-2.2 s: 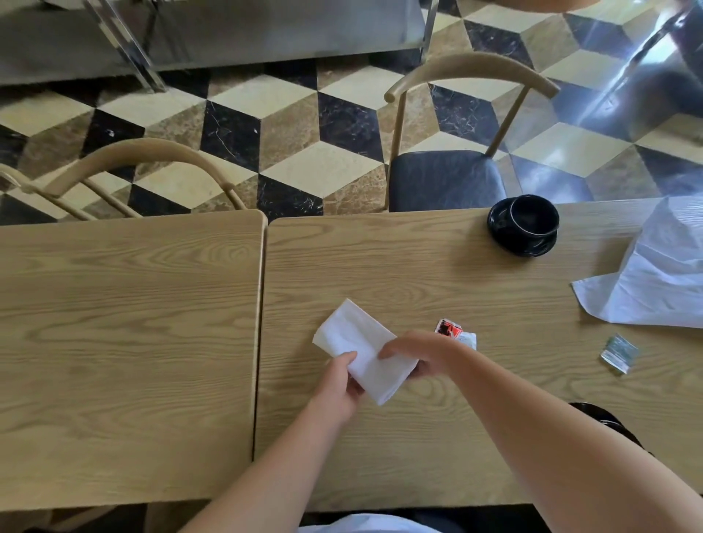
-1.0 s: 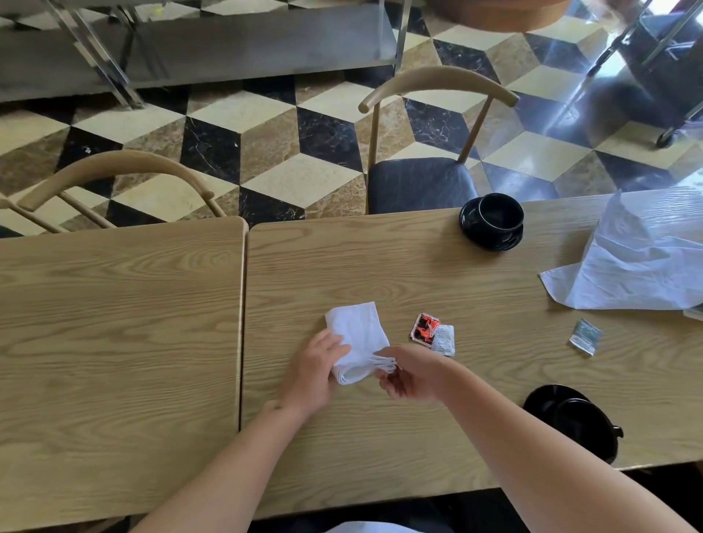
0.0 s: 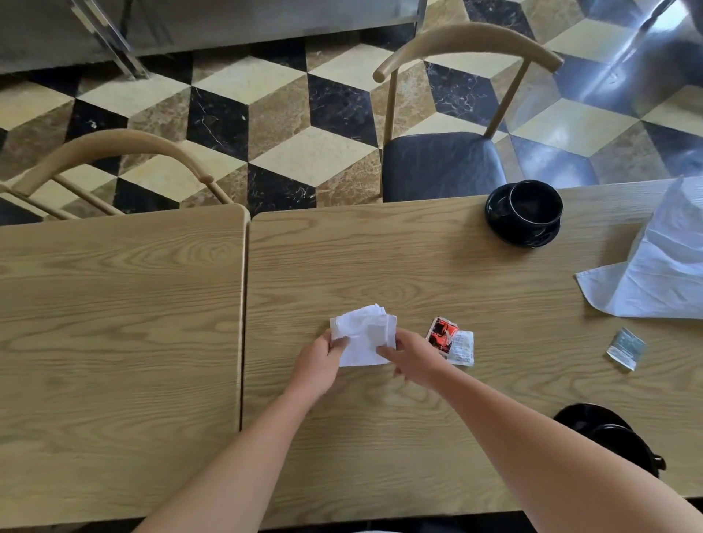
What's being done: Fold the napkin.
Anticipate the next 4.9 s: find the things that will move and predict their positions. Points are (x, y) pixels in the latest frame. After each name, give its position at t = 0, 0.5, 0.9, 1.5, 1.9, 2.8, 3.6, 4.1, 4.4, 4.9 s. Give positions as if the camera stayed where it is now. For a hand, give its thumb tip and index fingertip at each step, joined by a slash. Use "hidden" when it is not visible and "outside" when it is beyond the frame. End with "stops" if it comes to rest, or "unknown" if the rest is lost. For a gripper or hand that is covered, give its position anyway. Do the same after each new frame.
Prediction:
white cloth napkin: (364, 336) (364, 335) (361, 346) (362, 342) (359, 340) (373, 372) (448, 441) (494, 462) (491, 451) (487, 451)
left hand: (343, 336)/(347, 344) (362, 337)/(351, 325) (359, 360)/(361, 349) (342, 323)/(333, 335) (342, 326)/(328, 338) (356, 348)/(357, 360) (424, 412)/(424, 433) (465, 453)/(462, 450) (463, 438)/(460, 439) (477, 471)/(482, 425)
right hand: (382, 347)/(380, 345) (373, 352)/(375, 340) (371, 359)/(376, 350) (374, 321)/(387, 335) (373, 317)/(389, 329) (394, 376)/(386, 376) (474, 422)/(460, 425) (523, 448)/(531, 460) (529, 442)/(532, 453) (504, 463)/(498, 423)

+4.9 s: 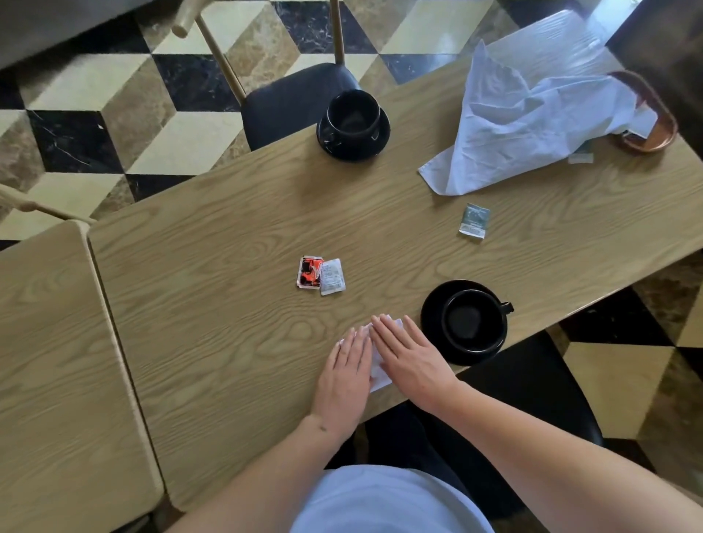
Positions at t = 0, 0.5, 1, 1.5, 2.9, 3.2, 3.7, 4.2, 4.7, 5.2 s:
white cloth napkin: (525, 124) (525, 124) (525, 124) (548, 116) (101, 209) (91, 226) (118, 235) (40, 172) (197, 300) (212, 322)
left hand: (372, 377)/(364, 336) (369, 364)/(363, 332) (440, 186)/(433, 185) (512, 131)/(514, 139) outside outside outside outside (104, 432)/(112, 431) (114, 452)/(119, 453)
right hand: (389, 361)/(379, 329) (380, 347)/(368, 312) (471, 202)/(468, 200) (476, 162)/(492, 164) outside outside (114, 87)/(124, 70) (89, 4)/outside (318, 308)/(322, 305) (337, 358)/(340, 359)

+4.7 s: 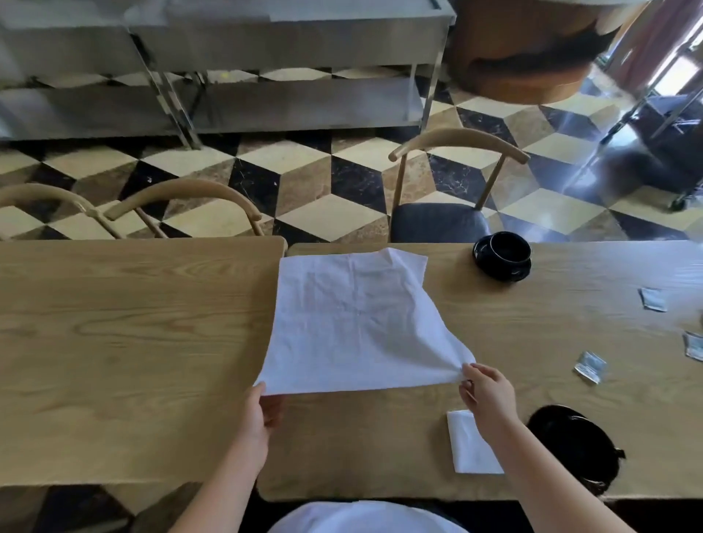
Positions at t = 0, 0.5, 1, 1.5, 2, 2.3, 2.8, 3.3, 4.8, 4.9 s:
white cloth napkin: (357, 324) (356, 345) (360, 317) (359, 315) (359, 317) (357, 317) (356, 324) (356, 313) (369, 246) (371, 230)
left hand: (266, 386)/(273, 388) (255, 408)/(261, 411) (274, 305)/(279, 306) (288, 283)/(289, 280) (293, 276)/(295, 276) (291, 273)/(289, 278) (413, 333)/(419, 351) (403, 336)/(401, 333) (316, 187)/(326, 180) (314, 171)/(319, 161)
right hand: (462, 369)/(464, 369) (458, 420)/(465, 420) (452, 318)/(454, 320) (431, 284)/(430, 285) (430, 281)/(428, 284) (430, 280)/(430, 286) (415, 282)/(422, 273) (419, 284)/(422, 291) (418, 179)/(417, 186) (417, 166)/(417, 169)

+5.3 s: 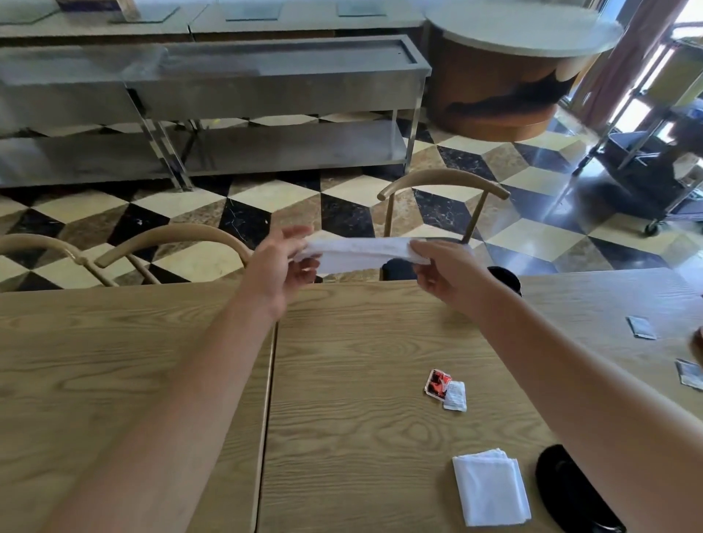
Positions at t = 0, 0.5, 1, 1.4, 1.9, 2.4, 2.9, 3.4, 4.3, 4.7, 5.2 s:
white cloth napkin: (360, 254) (358, 397) (354, 362) (354, 352) (352, 355) (352, 357) (349, 361) (350, 381) (349, 320) (364, 431) (365, 413)
left hand: (303, 245)/(312, 233) (321, 481)/(327, 473) (319, 372)/(324, 386) (314, 325)/(315, 339) (311, 326)/(309, 333) (362, 381)/(362, 394) (349, 379)/(352, 374) (309, 382)/(319, 389) (306, 327)/(309, 334) (324, 476)/(325, 475) (326, 393)/(329, 414)
right hand: (409, 246)/(409, 249) (420, 474)/(422, 470) (412, 370)/(398, 371) (382, 321)/(389, 334) (381, 321)/(386, 325) (366, 324)/(368, 306) (386, 339)/(390, 343) (385, 365)/(392, 369) (394, 328)/(395, 332) (414, 459)/(418, 460) (404, 398)/(400, 408)

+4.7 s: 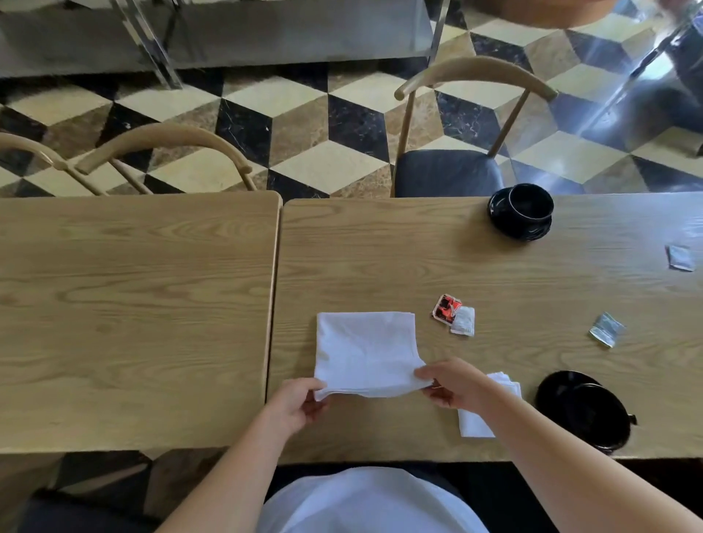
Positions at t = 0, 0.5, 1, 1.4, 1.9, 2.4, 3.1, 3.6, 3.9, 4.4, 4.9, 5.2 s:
white cloth napkin: (368, 353) (369, 336) (368, 332) (364, 333) (362, 335) (363, 329) (371, 337) (374, 325) (374, 319) (375, 317) (375, 340) (374, 340)
left hand: (327, 392)/(328, 390) (329, 315)/(332, 335) (324, 322)/(320, 333) (329, 322)/(323, 314) (387, 346)/(392, 365) (373, 331)/(375, 323) (360, 364)/(342, 351) (360, 338)/(371, 337) (347, 352)/(364, 337) (353, 338)/(362, 332) (341, 362)/(370, 327) (342, 356)/(374, 318)
right hand: (417, 381)/(420, 382) (411, 323)/(406, 333) (408, 322)/(417, 331) (393, 325)/(394, 309) (382, 323)/(380, 300) (381, 324)/(391, 323) (389, 358)/(398, 358) (403, 367)/(388, 335) (393, 347)/(382, 339) (389, 354)/(375, 311) (403, 362)/(372, 342) (401, 367)/(372, 344)

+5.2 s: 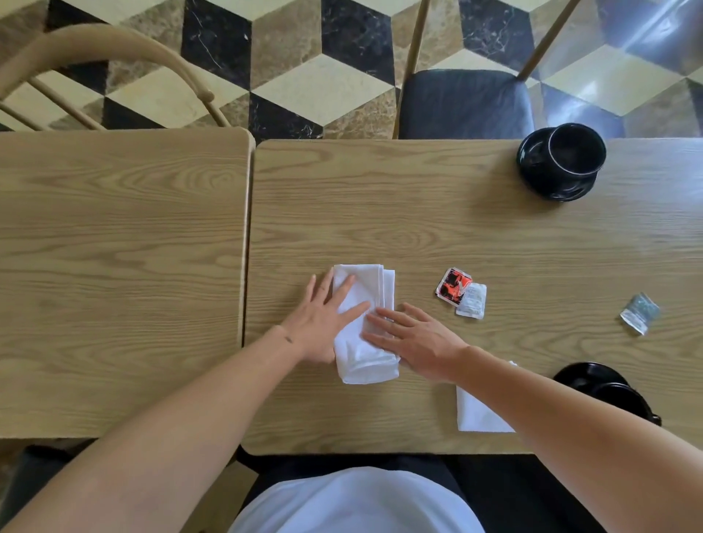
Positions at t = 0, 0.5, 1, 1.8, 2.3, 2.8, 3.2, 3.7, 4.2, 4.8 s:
white cloth napkin: (366, 323) (365, 297) (361, 293) (363, 294) (404, 275) (471, 288) (563, 266) (666, 213) (661, 165) (648, 162)
left hand: (327, 340)/(367, 297) (354, 321)/(354, 314) (335, 275)/(335, 297) (352, 289)/(337, 298) (399, 271)/(406, 252) (459, 212)/(439, 261) (543, 218)/(520, 240) (623, 211)/(621, 201) (642, 175)/(633, 167) (622, 189)/(626, 162)
right hand: (396, 354)/(363, 329) (390, 311)/(388, 321) (385, 281)/(391, 303) (377, 281)/(400, 287) (425, 244)/(419, 272) (516, 239)/(520, 288) (612, 231)/(606, 270) (675, 218)/(667, 216) (664, 172)/(661, 167) (640, 179)/(644, 161)

